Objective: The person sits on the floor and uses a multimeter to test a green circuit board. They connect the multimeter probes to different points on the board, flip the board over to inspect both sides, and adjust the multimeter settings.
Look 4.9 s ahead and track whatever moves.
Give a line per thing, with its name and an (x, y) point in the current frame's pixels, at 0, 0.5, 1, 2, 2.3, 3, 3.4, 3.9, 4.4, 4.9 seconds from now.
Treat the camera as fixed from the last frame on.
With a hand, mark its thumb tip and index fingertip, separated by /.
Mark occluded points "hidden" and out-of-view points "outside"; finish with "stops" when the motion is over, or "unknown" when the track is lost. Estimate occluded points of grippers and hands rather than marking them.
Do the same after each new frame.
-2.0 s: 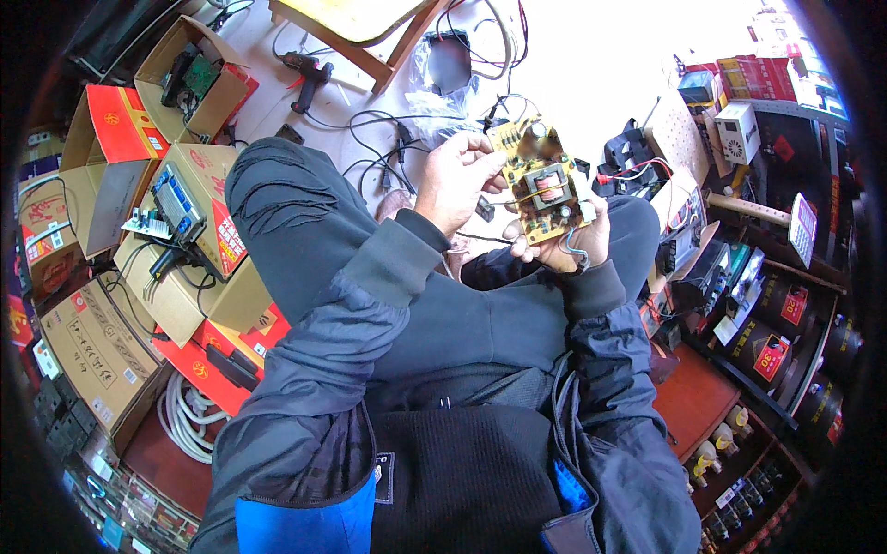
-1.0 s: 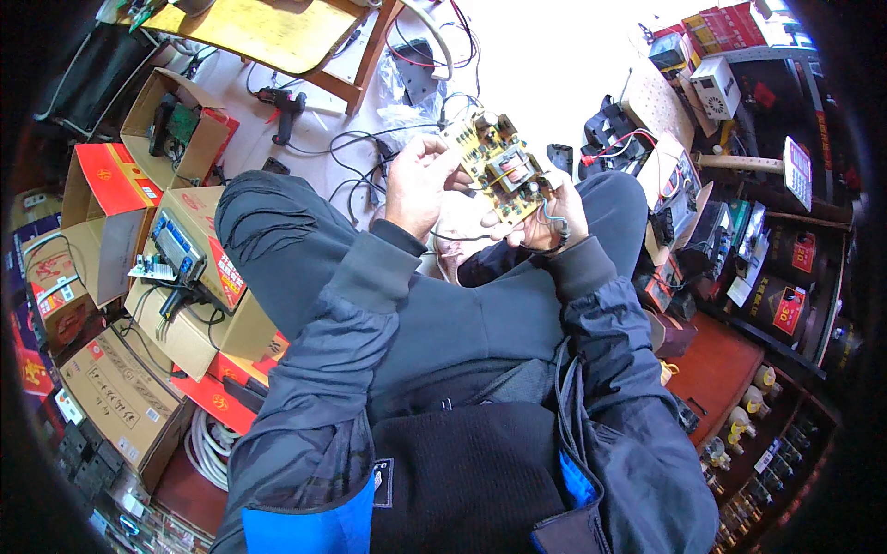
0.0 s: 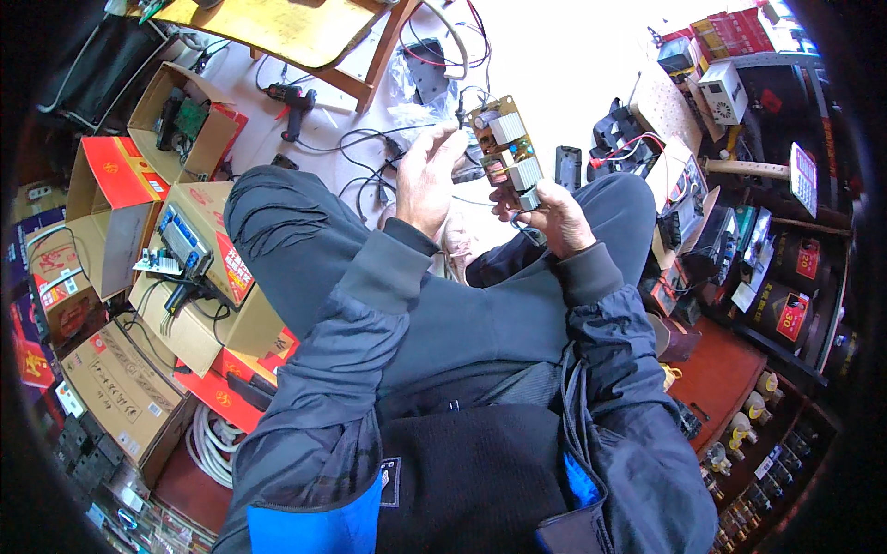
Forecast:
green circuit board: (506, 152) (521, 169) (503, 178) (457, 174) (457, 171) (461, 169) (466, 170) (463, 167) (463, 168) (473, 162)
left hand: (458, 137)/(460, 128) (467, 141)/(465, 125) (459, 143)/(453, 132) (416, 136)/(412, 129) (416, 135)/(411, 127) (415, 137)/(413, 129) (414, 135)/(418, 130) (410, 137)/(416, 133) (410, 136)/(418, 129) (419, 132)/(424, 127)
right hand: (539, 180)/(503, 175) (569, 165)/(512, 163) (550, 169)/(499, 177) (497, 177)/(466, 182) (492, 174)/(466, 183) (502, 166)/(466, 175) (511, 167)/(474, 171) (511, 165)/(473, 171) (506, 165)/(466, 173) (520, 159)/(477, 163)

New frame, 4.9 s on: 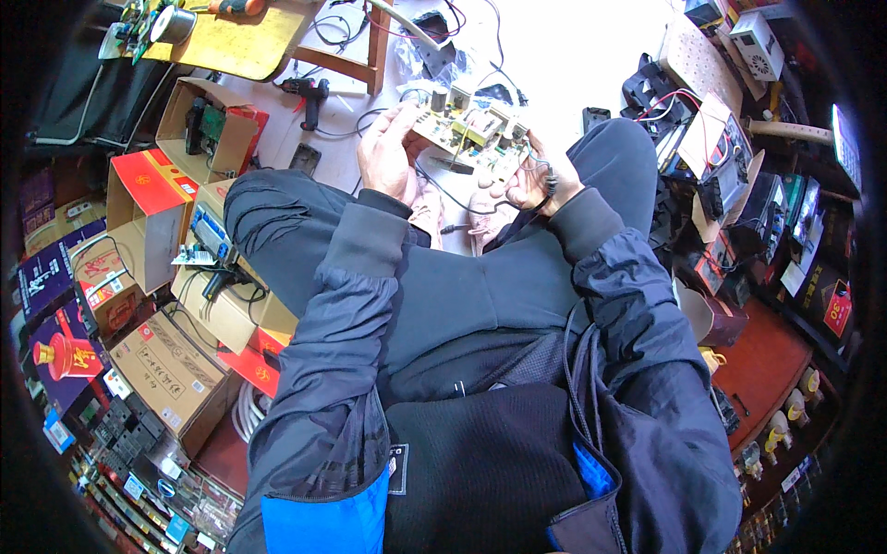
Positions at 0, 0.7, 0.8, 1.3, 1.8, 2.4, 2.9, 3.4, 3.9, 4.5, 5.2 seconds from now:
green circuit board: (471, 133) (469, 135) (469, 135) (466, 140) (457, 125) (453, 144) (466, 125) (384, 135) (236, 52) (271, 32) (257, 35)
left hand: (406, 110)/(414, 104) (408, 114)/(414, 107) (408, 114)/(414, 106) (408, 117)/(413, 108) (398, 110)/(406, 103) (387, 115)/(410, 91) (385, 120)/(410, 101) (322, 179)/(337, 130) (199, 113)/(209, 90) (231, 72)/(243, 52) (212, 97)/(236, 93)
right hand: (525, 124)/(478, 133) (528, 120)/(478, 138) (529, 120)/(478, 139) (518, 132)/(475, 142) (495, 145)/(472, 142) (475, 187)/(484, 118) (486, 183)/(521, 104) (460, 186)/(447, 62) (376, 115)/outside (508, 58)/outside outside

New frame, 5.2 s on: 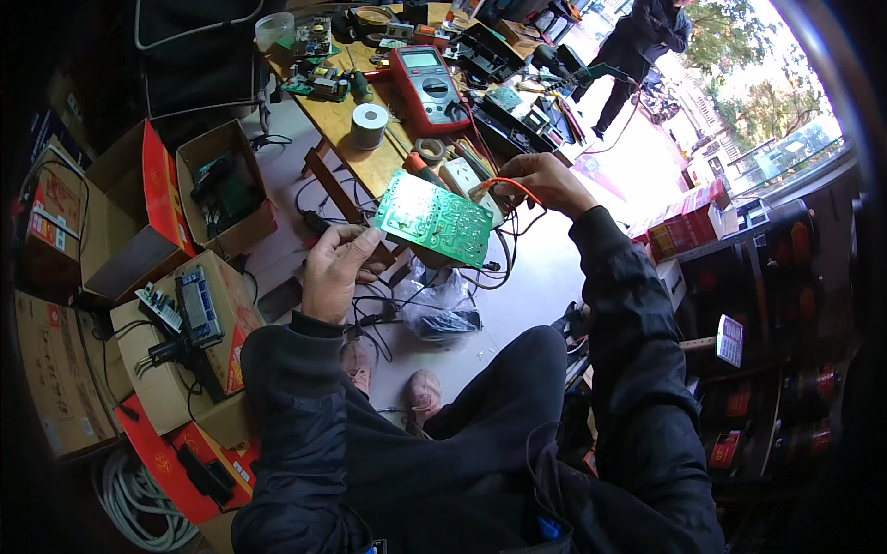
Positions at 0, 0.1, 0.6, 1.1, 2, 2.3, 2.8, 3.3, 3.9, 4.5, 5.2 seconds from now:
red-tipped multimeter probe: hidden hidden hidden hidden hidden (578, 161) (693, 248) (733, 319) (804, 268) (788, 154) (769, 279)
black-tipped multimeter probe: hidden hidden hidden hidden hidden (569, 161) (699, 264) (731, 301) (808, 253) (773, 145) (746, 262)
left hand: (370, 230)/(368, 235) (374, 230)/(369, 235) (374, 226)/(372, 233) (380, 226)/(378, 235) (384, 224)/(383, 232) (380, 224)/(378, 231) (379, 235)/(380, 246) (477, 321)/(479, 313) (545, 299)/(537, 272) (552, 190)/(567, 208) (539, 158)/(554, 177)
right hand: (500, 187)/(505, 181) (494, 188)/(504, 175) (498, 192)/(503, 177) (493, 192)/(505, 185) (525, 187)/(533, 186) (572, 190)/(570, 185) (673, 270)/(674, 264) (696, 326)/(702, 311) (793, 278)/(796, 255) (763, 158)/(765, 148) (808, 253)/(825, 240)

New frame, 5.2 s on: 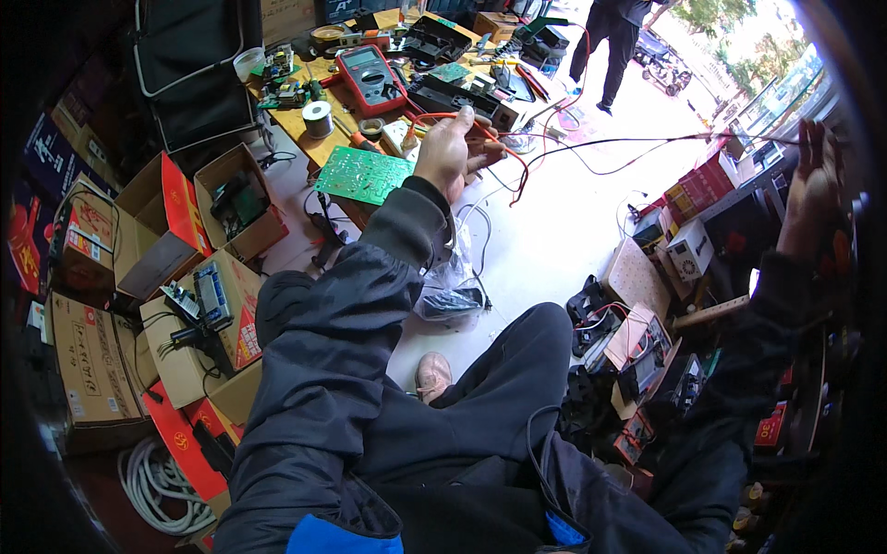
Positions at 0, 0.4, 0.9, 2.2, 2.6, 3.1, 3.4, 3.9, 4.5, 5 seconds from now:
red-tipped multimeter probe: (755, 168) (748, 261) (413, 263) (371, 257) (378, 269) (373, 245) (398, 213) (378, 181) (357, 170) (354, 172)
black-tipped multimeter probe: (719, 155) (707, 241) (432, 248) (495, 240) (480, 247) (489, 239) (431, 219) (354, 196) (336, 190) (334, 188)
red multimeter: (370, 79) (370, 79) (370, 79) (370, 79) (370, 79) (370, 79) (370, 79) (370, 79) (380, 83) (388, 84)
left hand: (463, 109)/(486, 124) (460, 130)/(472, 137) (430, 265)/(451, 271) (378, 220)/(406, 218) (375, 250)/(410, 235) (380, 245)/(398, 214) (385, 253)/(419, 193) (375, 191)/(392, 180) (354, 185)/(371, 174) (352, 185)/(368, 174)
right hand: (808, 142)/(823, 125) (724, 297)/(724, 269) (460, 307)/(463, 278) (489, 245)/(492, 223) (463, 248)/(465, 227) (473, 241)/(477, 219) (438, 229)/(418, 195) (383, 64)/(382, 58) (379, 77)/(390, 73) (389, 78)/(401, 75)

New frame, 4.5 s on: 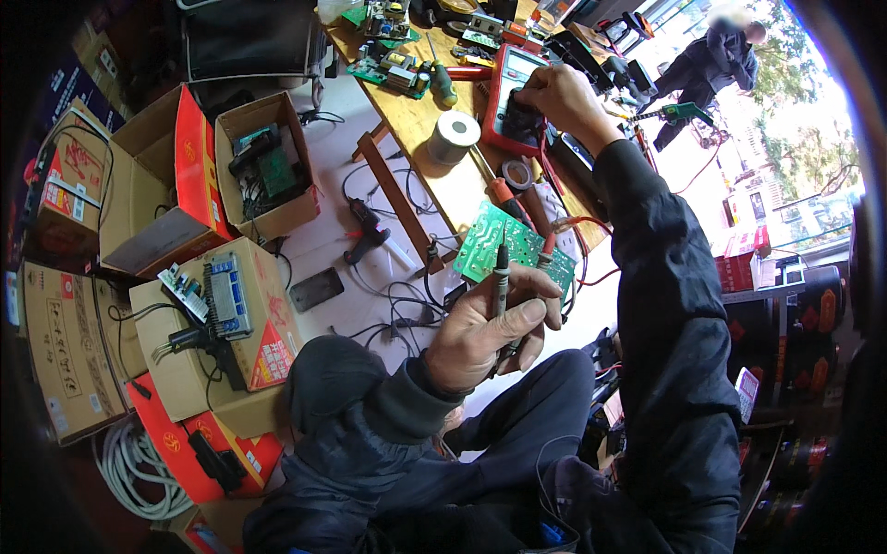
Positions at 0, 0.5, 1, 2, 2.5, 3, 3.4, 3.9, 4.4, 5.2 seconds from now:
red-tipped multimeter probe: (536, 277) (532, 279) (539, 276) (538, 276) (537, 277) (538, 278) (539, 276) (543, 282) (573, 362) (637, 401)
black-tipped multimeter probe: (499, 291) (497, 289) (502, 285) (499, 288) (498, 289) (497, 288) (498, 288) (502, 291) (553, 360) (540, 365)
left hand: (534, 304)/(552, 290) (532, 303)/(549, 289) (536, 302)/(554, 286) (532, 303)/(551, 284) (534, 303)/(551, 290) (534, 306)/(551, 288) (532, 306)/(549, 288) (536, 308)/(556, 293) (572, 349)/(591, 379) (557, 363)/(556, 380)
right hand: (520, 94)/(530, 92) (530, 100)/(540, 99) (537, 101)/(539, 92) (521, 99)/(541, 103) (523, 105)/(538, 110) (533, 104)/(528, 92) (538, 108)/(512, 89) (603, 107)/(596, 81) (579, 374)/(586, 334) (623, 388)/(642, 368)

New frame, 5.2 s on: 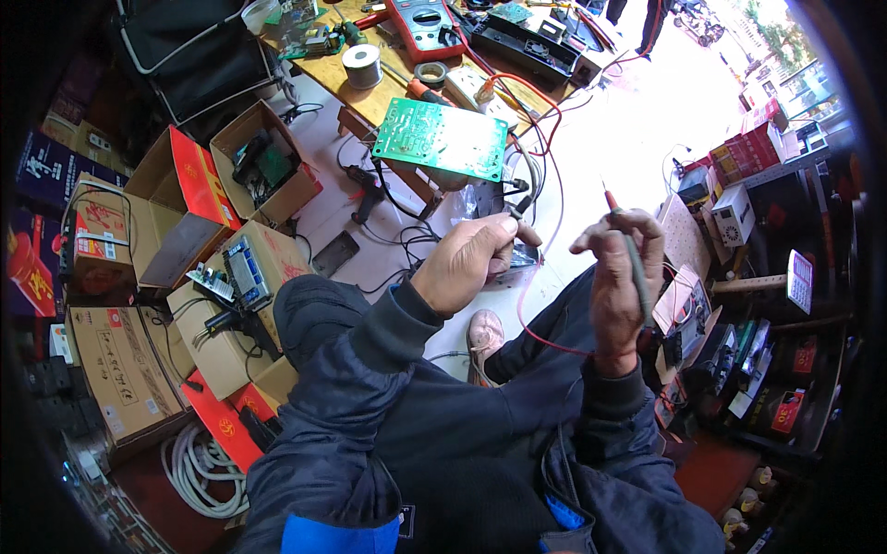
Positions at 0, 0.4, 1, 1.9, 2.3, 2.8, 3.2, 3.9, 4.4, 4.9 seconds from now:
red-tipped multimeter probe: (629, 252) (592, 224) (595, 229) (534, 224) (537, 217) (535, 214) (534, 216) (536, 219) (535, 219) (543, 221)
black-tipped multimeter probe: (499, 233) (518, 272) (400, 193) (425, 202) stops
left hand: (510, 222)/(531, 250) (527, 236)/(544, 262) (443, 176)/(449, 166) (461, 182)/(465, 166) stops
right hand: (604, 238)/(620, 211) (565, 219)/(576, 192) (565, 199)/(571, 185) (504, 206)/(511, 187) (506, 198)/(508, 185) (505, 195)/(507, 185) (505, 195)/(508, 187) (507, 196)/(509, 192) (504, 197)/(508, 191) (512, 198)/(513, 191)

